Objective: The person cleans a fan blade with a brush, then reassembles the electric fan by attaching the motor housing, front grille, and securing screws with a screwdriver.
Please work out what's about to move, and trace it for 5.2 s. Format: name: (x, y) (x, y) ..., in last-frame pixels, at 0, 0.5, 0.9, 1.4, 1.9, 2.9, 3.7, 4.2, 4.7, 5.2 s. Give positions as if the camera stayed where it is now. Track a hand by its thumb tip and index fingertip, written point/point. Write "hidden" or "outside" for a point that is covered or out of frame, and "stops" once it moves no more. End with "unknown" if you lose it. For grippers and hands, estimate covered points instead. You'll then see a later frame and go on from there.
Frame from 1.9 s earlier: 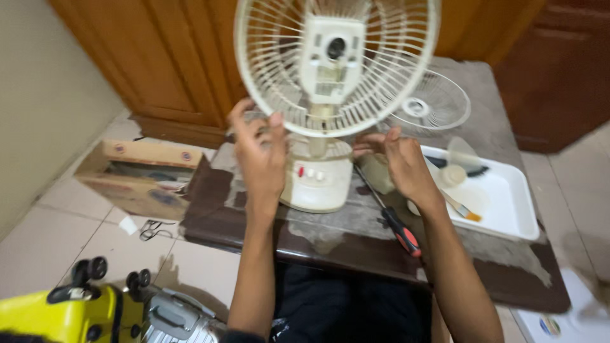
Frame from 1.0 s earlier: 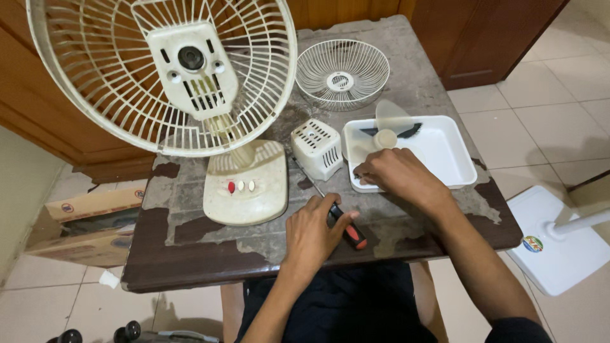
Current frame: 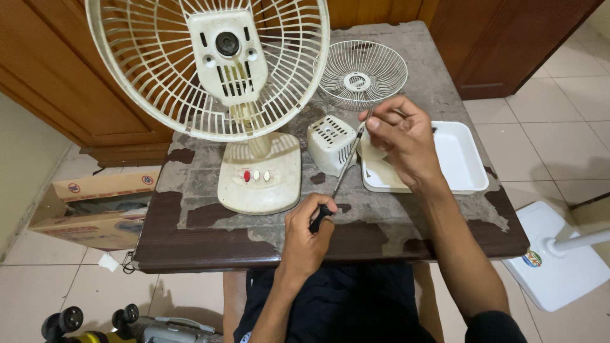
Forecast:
red and black screwdriver: (328, 204) (320, 207) (301, 210) (283, 184) (284, 158) (285, 130) (307, 104) (311, 90) (298, 89) (296, 92)
small metal screw: (366, 119) (355, 120) (328, 118) (246, 78) (243, 58) (216, 57) (234, 44) (229, 40) (218, 47) (218, 47)
left hand: (327, 218)/(331, 210) (320, 220)/(323, 212) (304, 223)/(308, 213) (287, 196)/(296, 163) (287, 166)/(305, 133) (284, 134)/(305, 119) (313, 107)/(300, 101) (307, 94)/(310, 57) (300, 96)/(300, 46) (293, 92)/(302, 51)
right hand: (371, 121)/(374, 110) (361, 126)/(355, 113) (333, 125)/(325, 111) (258, 86)/(249, 73) (254, 68)/(239, 47) (295, 71)/(280, 58) (322, 151)/(355, 122) (331, 147)/(330, 108) (334, 151)/(329, 113) (315, 134)/(313, 107)

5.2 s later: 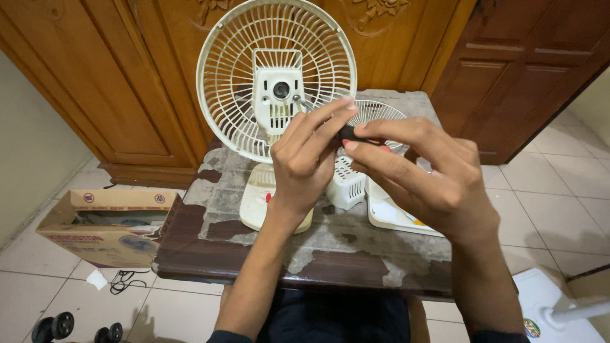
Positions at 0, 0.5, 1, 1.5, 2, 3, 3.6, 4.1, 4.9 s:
red and black screwdriver: (348, 132) (349, 126) (343, 124) (349, 124) (346, 129) (346, 135) (346, 135) (343, 136) (342, 116)
small metal screw: (296, 98) (308, 90) (304, 80) (297, 80) (298, 83) (296, 88) (296, 90) (296, 91) (287, 90)
left hand: (335, 133)/(350, 107) (335, 130)/(346, 103) (327, 130)/(337, 105) (336, 137)/(339, 108) (334, 138)/(340, 110) (334, 133)/(341, 114) (332, 135)/(331, 126) (333, 135)/(336, 119) (227, 113)/(217, 96)
right hand: (355, 163)/(360, 143) (362, 150)/(361, 135) (349, 159)/(359, 131) (348, 159)/(367, 126) (344, 167)/(370, 135) (338, 170)/(375, 132) (346, 180)/(375, 147) (344, 182)/(362, 150) (354, 142)/(348, 118)

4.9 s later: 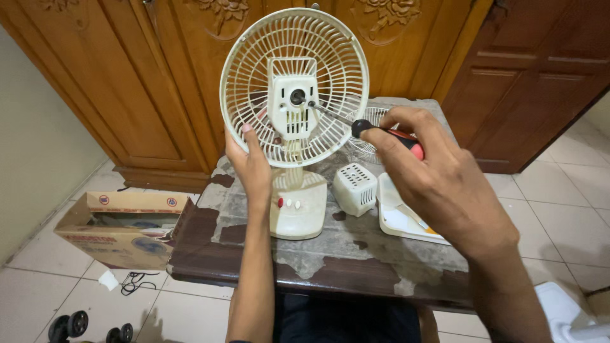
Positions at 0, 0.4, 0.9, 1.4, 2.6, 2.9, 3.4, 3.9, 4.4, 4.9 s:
red and black screwdriver: (363, 129) (356, 120) (355, 119) (349, 119) (351, 126) (352, 132) (358, 129) (376, 144) (437, 191) (423, 191)
left hand: (247, 123)/(238, 107) (247, 124)/(241, 109) (246, 126)/(241, 108) (245, 126)/(243, 109) (247, 127)/(242, 110) (246, 127)/(243, 110) (246, 128)/(242, 111) (249, 123)/(228, 105) (350, 186)/(350, 182) (395, 220)/(387, 213)
right hand: (374, 155)/(370, 131) (375, 142)/(371, 114) (390, 133)/(367, 122) (372, 147)/(363, 128) (369, 145)/(366, 127) (374, 151)/(361, 135) (363, 148)/(379, 128) (384, 166)/(389, 141) (446, 198)/(452, 188) (431, 200)/(436, 192)

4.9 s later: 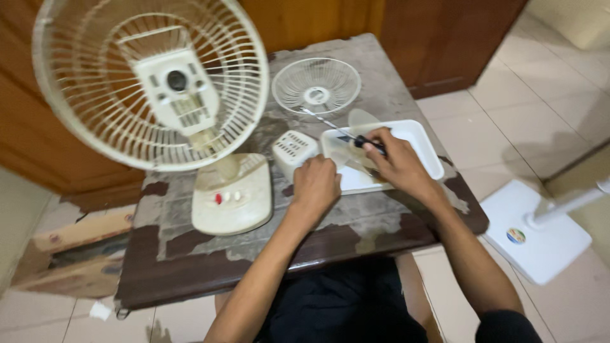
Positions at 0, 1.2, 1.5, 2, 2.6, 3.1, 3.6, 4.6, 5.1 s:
red and black screwdriver: (358, 141) (360, 160) (344, 180) (340, 180) (335, 179) (316, 175) (284, 179) (224, 156) (205, 151)
small metal screw: hidden (288, 166) (247, 168) (256, 170) (250, 168) (203, 157) (168, 130) (155, 105) (99, 123)
left hand: (339, 178)/(330, 174) (287, 170)/(286, 167) (242, 173)/(239, 155) (256, 176)/(258, 162) (247, 173)/(247, 160) (202, 164)/(210, 148) (169, 142)/(184, 120) (171, 122)/(161, 97) (178, 150)/(190, 126)
right hand: (367, 149)/(371, 139) (370, 165)/(370, 155) (356, 181)/(353, 173) (350, 183)/(349, 173) (345, 179)/(342, 170) (328, 174)/(326, 174) (300, 197)/(302, 179) (246, 178)/(234, 160) (231, 174)/(213, 157)

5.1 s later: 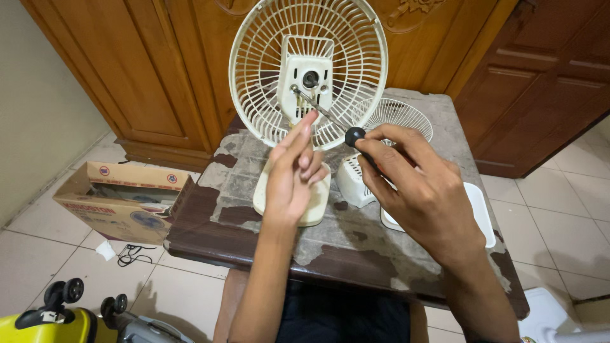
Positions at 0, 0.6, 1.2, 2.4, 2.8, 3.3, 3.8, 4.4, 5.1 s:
red and black screwdriver: (355, 136) (340, 112) (325, 93) (329, 108) (324, 114) (323, 114) (346, 117) (337, 121) (340, 105)
left hand: (304, 131)/(316, 117) (258, 126)/(219, 82) (258, 130)/(219, 83) (257, 133)/(219, 86) (258, 133)/(221, 85) (259, 132)/(221, 86) (263, 133)/(229, 91) stops
right hand: (362, 161)/(362, 143) (353, 134)/(352, 119) (371, 89)/(337, 73) (356, 119)/(340, 115) (356, 131)/(340, 115) (374, 123)/(315, 117) (387, 136)/(352, 119) (371, 141)/(345, 135) (376, 125)/(343, 104)

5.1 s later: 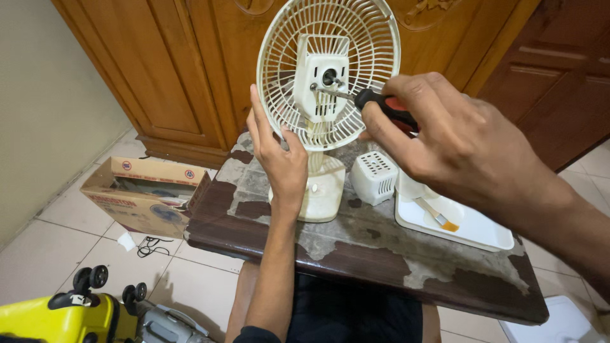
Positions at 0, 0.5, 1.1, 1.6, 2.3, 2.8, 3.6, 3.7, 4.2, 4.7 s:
red and black screwdriver: (366, 99) (363, 103) (355, 111) (356, 99) (366, 93) (366, 85) (366, 94) (366, 97) (361, 108) (369, 115)
right hand: (402, 120)/(369, 99) (410, 131)/(364, 116) (377, 135)/(354, 132) (388, 134)/(351, 118) (405, 121)/(371, 104) (402, 110)/(373, 92) (403, 121)/(371, 104) (409, 126)/(366, 114) (387, 138)/(369, 114) (379, 143)/(375, 105)

